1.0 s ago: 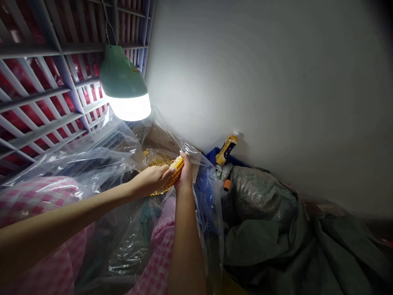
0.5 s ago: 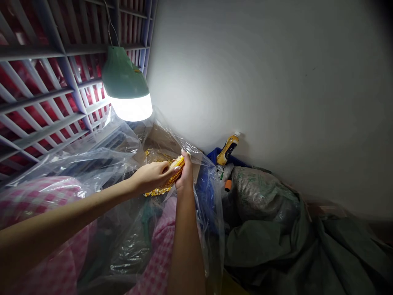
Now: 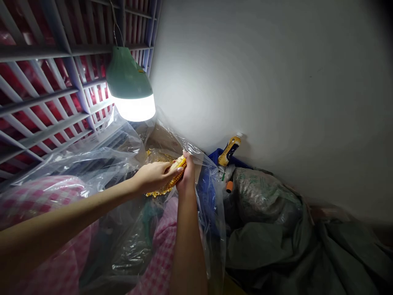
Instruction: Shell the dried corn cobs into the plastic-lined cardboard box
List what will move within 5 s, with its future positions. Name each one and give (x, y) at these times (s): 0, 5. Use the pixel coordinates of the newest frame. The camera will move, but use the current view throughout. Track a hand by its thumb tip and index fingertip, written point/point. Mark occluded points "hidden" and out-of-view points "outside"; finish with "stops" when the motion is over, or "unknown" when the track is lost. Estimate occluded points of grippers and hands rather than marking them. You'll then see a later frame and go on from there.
dried yellow corn cob: (177, 168) (149, 164)
left hand: (179, 168)/(170, 178) (154, 132)/(153, 140)
right hand: (186, 152)/(180, 158) (157, 155)/(147, 160)

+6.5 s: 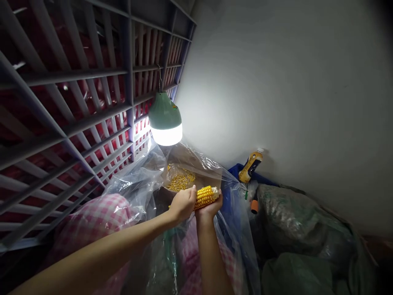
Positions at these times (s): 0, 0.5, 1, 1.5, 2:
dried yellow corn cob: (204, 197) (200, 197) (198, 189) stops
left hand: (195, 185)/(196, 202) (190, 189)/(192, 200) (195, 178)/(199, 192) (189, 183)/(195, 192) (191, 180)/(199, 186)

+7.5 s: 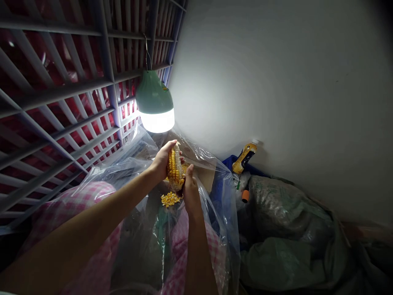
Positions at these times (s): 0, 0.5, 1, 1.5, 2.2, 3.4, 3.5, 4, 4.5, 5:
left hand: (178, 140)/(179, 149) (177, 140)/(176, 148) (181, 142)/(180, 150) (171, 135)/(175, 145) (173, 137)/(178, 148) (181, 144)/(186, 154) (180, 143)/(186, 154) (179, 147)/(186, 157) (181, 144)/(184, 157) (179, 143)/(184, 154)

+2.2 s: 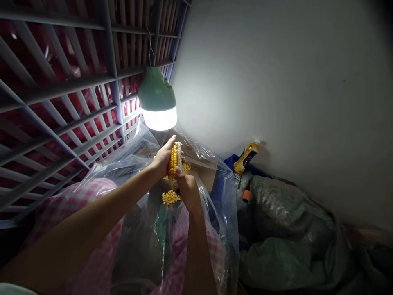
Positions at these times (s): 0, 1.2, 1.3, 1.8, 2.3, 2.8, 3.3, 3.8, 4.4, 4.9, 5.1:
left hand: (175, 135)/(179, 146) (183, 142)/(187, 153) (182, 141)/(187, 152) (181, 145)/(187, 155) (183, 143)/(186, 155) (181, 141)/(186, 152) (181, 142)/(186, 152) (183, 141)/(188, 154) (180, 137)/(186, 150) (178, 133)/(181, 144) (178, 134)/(180, 146)
right hand: (177, 168)/(175, 189) (187, 168)/(174, 195) (190, 169)/(173, 193) (195, 163)/(174, 179) (176, 175)/(179, 183) (183, 177)/(177, 176) (188, 168)/(182, 183) (197, 165)/(183, 185) (180, 168)/(178, 165) (182, 164)/(174, 167) (185, 163)/(172, 170)

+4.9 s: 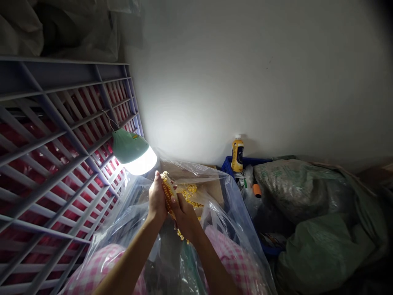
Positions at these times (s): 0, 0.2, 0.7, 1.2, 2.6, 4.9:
dried yellow corn cob: (169, 193) (169, 195) (171, 198) (175, 199) (181, 198) (175, 199)
left hand: (158, 172)/(167, 178) (159, 172)/(167, 180) (159, 174)/(168, 183) (163, 173)/(171, 183) (178, 182)/(180, 193) (164, 179)/(175, 185)
right hand: (173, 197)/(169, 203) (175, 195)/(168, 206) (186, 189)/(169, 203) (185, 188)/(174, 203) (182, 189)/(173, 196) (180, 190)/(171, 198)

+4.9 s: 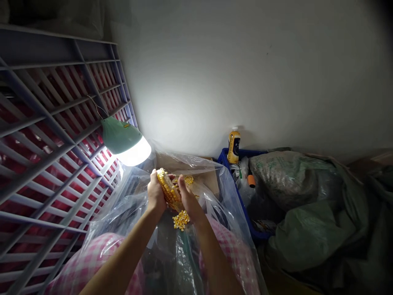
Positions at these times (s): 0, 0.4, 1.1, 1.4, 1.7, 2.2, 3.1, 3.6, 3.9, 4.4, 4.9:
dried yellow corn cob: (169, 189) (165, 187) (161, 185) (163, 188) (163, 187) (164, 186) (164, 188) (166, 185) (168, 189) (171, 186) (172, 191)
left hand: (158, 170)/(169, 176) (151, 169)/(163, 173) (148, 171)/(158, 172) (149, 171)/(159, 172) (148, 170)/(159, 172) (152, 169)/(163, 173) (153, 169)/(165, 177) (158, 168)/(167, 177) (162, 169)/(168, 178) (167, 171)/(172, 180) (167, 171)/(174, 181)
right hand: (174, 180)/(166, 188) (176, 182)/(165, 191) (166, 190)/(165, 193) (174, 183)/(167, 190) (176, 180)/(166, 188) (172, 183)/(167, 187) (173, 184)/(166, 188) (170, 184)/(167, 185) (176, 184)/(167, 189) (172, 182)/(171, 180) (185, 178)/(171, 182)

